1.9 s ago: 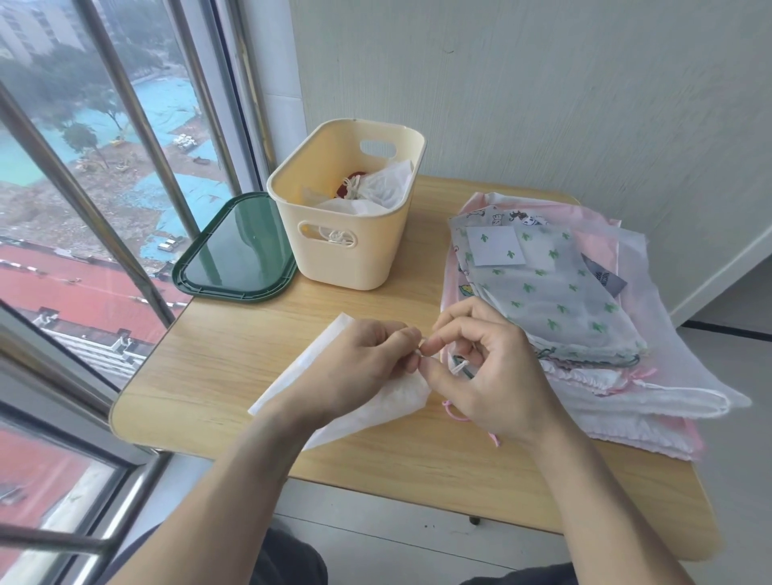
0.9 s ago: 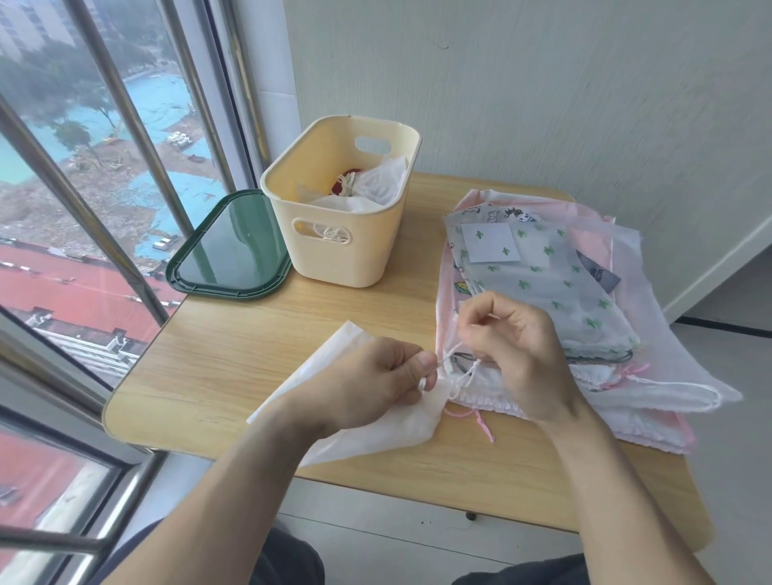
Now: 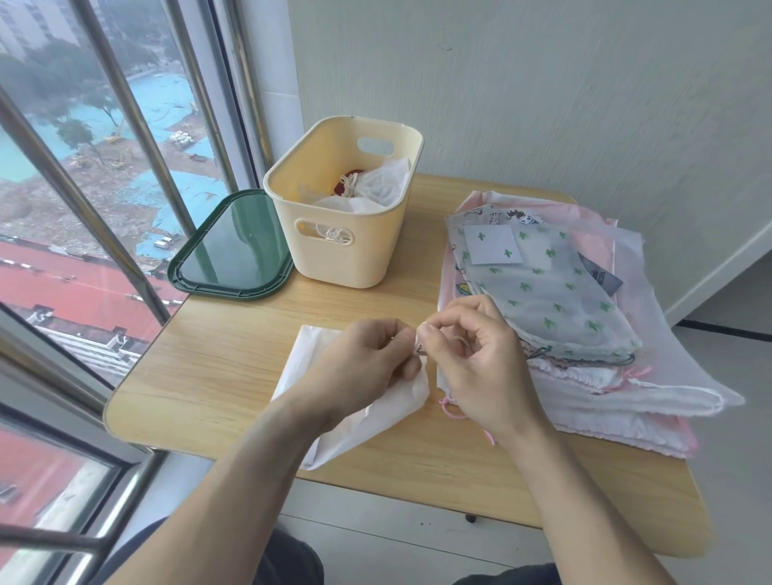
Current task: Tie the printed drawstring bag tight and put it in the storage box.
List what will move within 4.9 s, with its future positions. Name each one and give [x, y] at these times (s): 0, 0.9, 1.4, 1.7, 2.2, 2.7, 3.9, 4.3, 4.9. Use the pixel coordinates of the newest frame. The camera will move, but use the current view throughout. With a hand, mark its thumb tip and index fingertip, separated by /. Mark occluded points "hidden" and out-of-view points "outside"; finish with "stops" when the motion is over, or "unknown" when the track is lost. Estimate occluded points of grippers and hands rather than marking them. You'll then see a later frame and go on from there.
plain white drawstring bag: [350, 404] [356, 417] [363, 414] [370, 406] [357, 398] [345, 400] [318, 366] [352, 360] [393, 337]
left hand: [414, 332]/[411, 365] [418, 339]/[407, 352] [424, 334]/[406, 344] [416, 332]/[409, 340] [401, 317]/[391, 329] [396, 318]/[382, 335] [389, 311]/[377, 330] [441, 344]/[423, 324] [395, 310]/[393, 288]
right hand: [421, 328]/[421, 336] [423, 365]/[416, 365] [420, 365]/[431, 370] [421, 349]/[435, 360] [417, 347]/[418, 342] [410, 367]/[426, 384] [406, 413]/[418, 430] [421, 335]/[421, 345] [400, 361]/[431, 295]

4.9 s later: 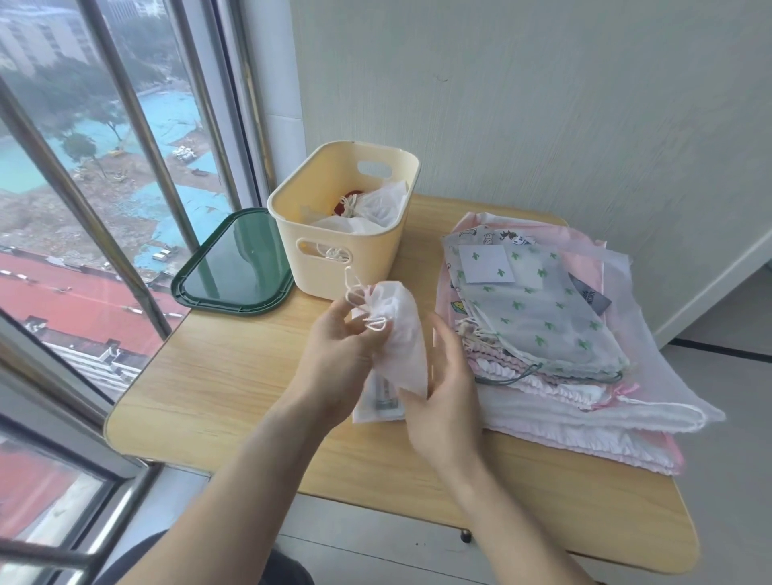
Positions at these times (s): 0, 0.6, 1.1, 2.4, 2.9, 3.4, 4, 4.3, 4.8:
plain white drawstring bag: [388, 352] [392, 347] [376, 149] [375, 216] [377, 207] stops
cactus-print drawstring bag: [532, 310] [532, 310] [532, 310] [532, 310] [532, 310] [532, 310] [488, 298] [475, 299] [455, 308]
left hand: [391, 326]/[390, 305] [374, 332]/[396, 296] [345, 121]/[335, 124] [381, 207]/[394, 185] [505, 271]/[521, 254] [505, 350]/[507, 342] [432, 309]/[433, 323] [400, 311]/[408, 335] [399, 331]/[382, 366]
right hand: [396, 377]/[425, 313] [388, 352]/[399, 322] [467, 324]/[468, 323] [511, 321]/[504, 319] [567, 323]/[566, 310] [566, 369]/[560, 336] [507, 365]/[500, 342] [556, 333]/[543, 326] [482, 374]/[492, 370]

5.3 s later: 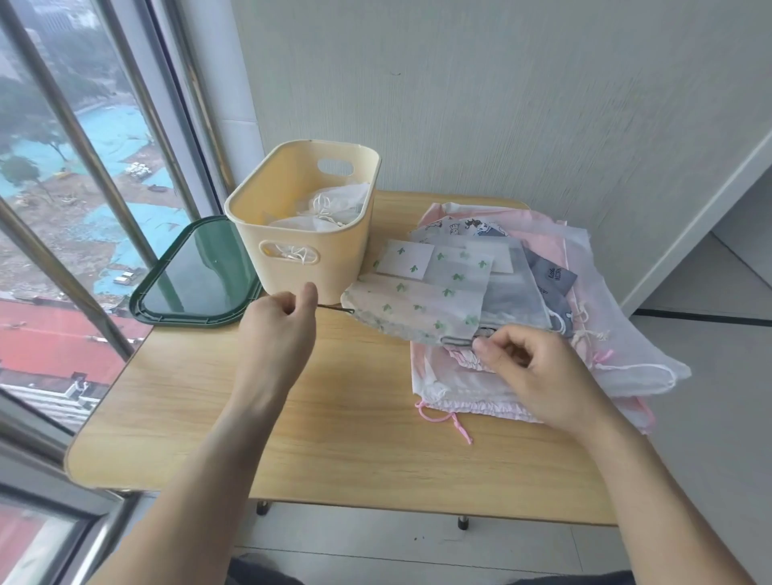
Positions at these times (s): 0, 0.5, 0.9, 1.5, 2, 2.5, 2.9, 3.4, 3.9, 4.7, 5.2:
cactus-print drawstring bag: [422, 293] [423, 294] [425, 311] [420, 321] [422, 328] [417, 348] [421, 398] [406, 450] [406, 454] [399, 442] [392, 415]
left hand: [309, 281]/[296, 323] [338, 304]/[324, 323] [389, 309]/[364, 341] [394, 331]/[364, 353] [389, 334]/[364, 356] [371, 306]/[351, 336] [431, 369]/[420, 387] [461, 379]/[385, 401] [447, 423]/[409, 427] [397, 337]/[380, 361] [416, 380]/[408, 360]
right hand: [472, 343]/[481, 367] [591, 283]/[586, 326] [503, 300]/[492, 330] [464, 354]/[470, 370] [460, 355]/[470, 377] [437, 397]/[447, 414] [415, 437]/[436, 438] [445, 369]/[451, 360] [454, 341]/[451, 308] [432, 418]/[468, 390] [444, 351]/[463, 369]

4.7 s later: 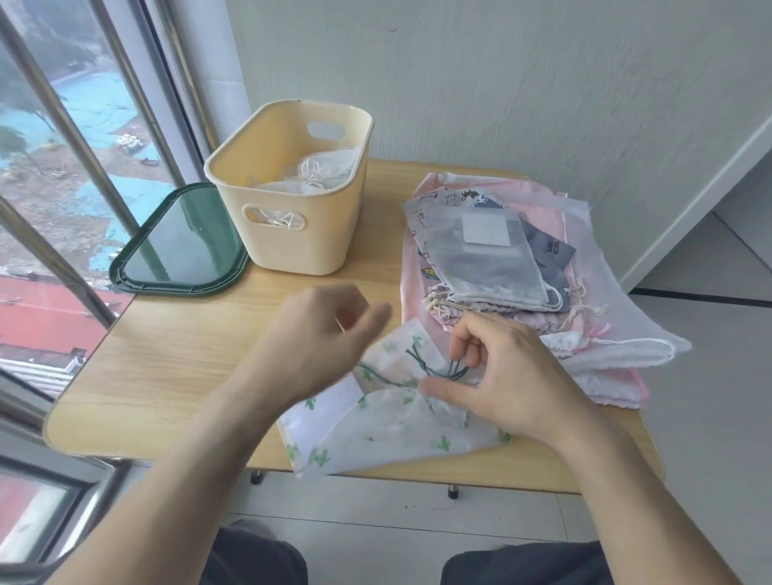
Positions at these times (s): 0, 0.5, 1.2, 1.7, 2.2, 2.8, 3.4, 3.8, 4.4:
cactus-print drawstring bag: [386, 413] [380, 386] [386, 357] [387, 347] [385, 357] [395, 368] [393, 380] [382, 375] [389, 384]
left hand: [385, 306]/[368, 331] [405, 351]/[398, 331] [383, 312]/[381, 321] [396, 308]/[394, 316] [389, 302]/[387, 311] [406, 309]/[399, 311] [403, 317]/[397, 323] [325, 260]/[327, 268] [426, 336]/[426, 316]
right hand: [420, 389]/[458, 361] [434, 321]/[453, 339] [416, 333]/[439, 349] [420, 302]/[427, 344] [399, 311]/[390, 317] [416, 324]/[398, 324] [412, 297]/[416, 343] [411, 291]/[395, 319] [412, 298]/[389, 319]

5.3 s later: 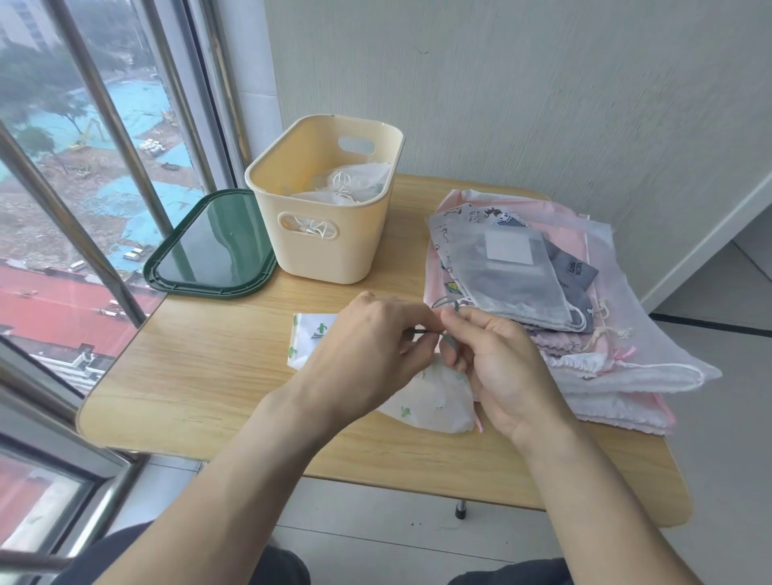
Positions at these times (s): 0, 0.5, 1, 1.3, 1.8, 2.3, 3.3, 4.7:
cactus-print drawstring bag: [398, 376] [397, 368] [393, 367] [395, 364] [394, 369] [391, 374] [401, 366] [385, 429]
left hand: [431, 331]/[440, 337] [421, 333]/[424, 341] [419, 317]/[419, 333] [397, 307]/[396, 320] [405, 318]/[403, 331] [403, 334]/[396, 345] [388, 290]/[377, 325] [431, 343]/[427, 379]
right hand: [438, 310]/[428, 330] [422, 342]/[467, 303] [421, 326]/[428, 315] [459, 322]/[463, 354] [504, 291]/[512, 255] [428, 351]/[424, 340] [440, 343]/[444, 340] [429, 342]/[443, 364]

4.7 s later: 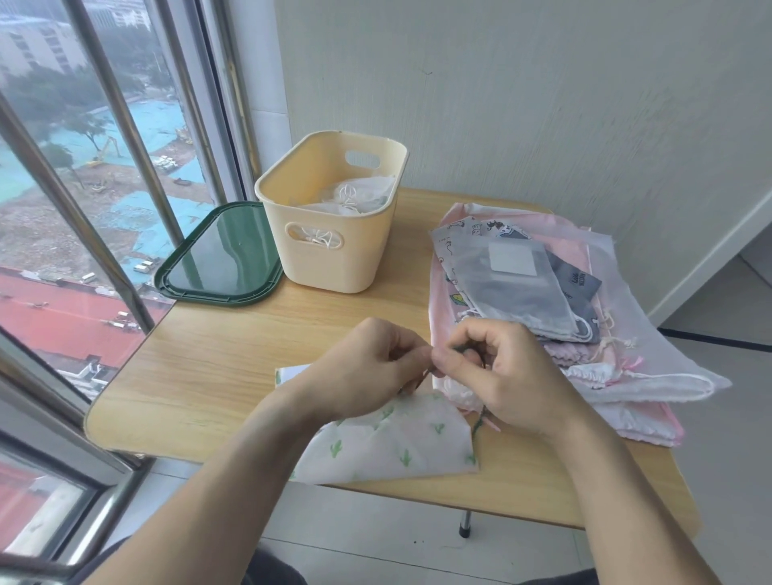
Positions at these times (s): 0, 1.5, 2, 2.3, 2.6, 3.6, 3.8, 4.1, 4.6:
cactus-print drawstring bag: [386, 434] [399, 438] [408, 448] [402, 436] [403, 419] [402, 423] [399, 428] [398, 420] [401, 420]
left hand: [432, 349]/[428, 385] [429, 337]/[419, 370] [428, 350]/[430, 362] [428, 337]/[433, 355] [408, 308]/[412, 327] [416, 313]/[406, 325] [420, 321]/[407, 333] [414, 316]/[399, 328] [415, 318]/[405, 322]
right hand: [430, 348]/[444, 370] [426, 357]/[434, 363] [447, 332]/[450, 331] [423, 317]/[426, 322] [418, 340]/[416, 338] [428, 353]/[424, 352] [414, 363]/[416, 366] [419, 352]/[422, 354] [422, 351]/[423, 358]

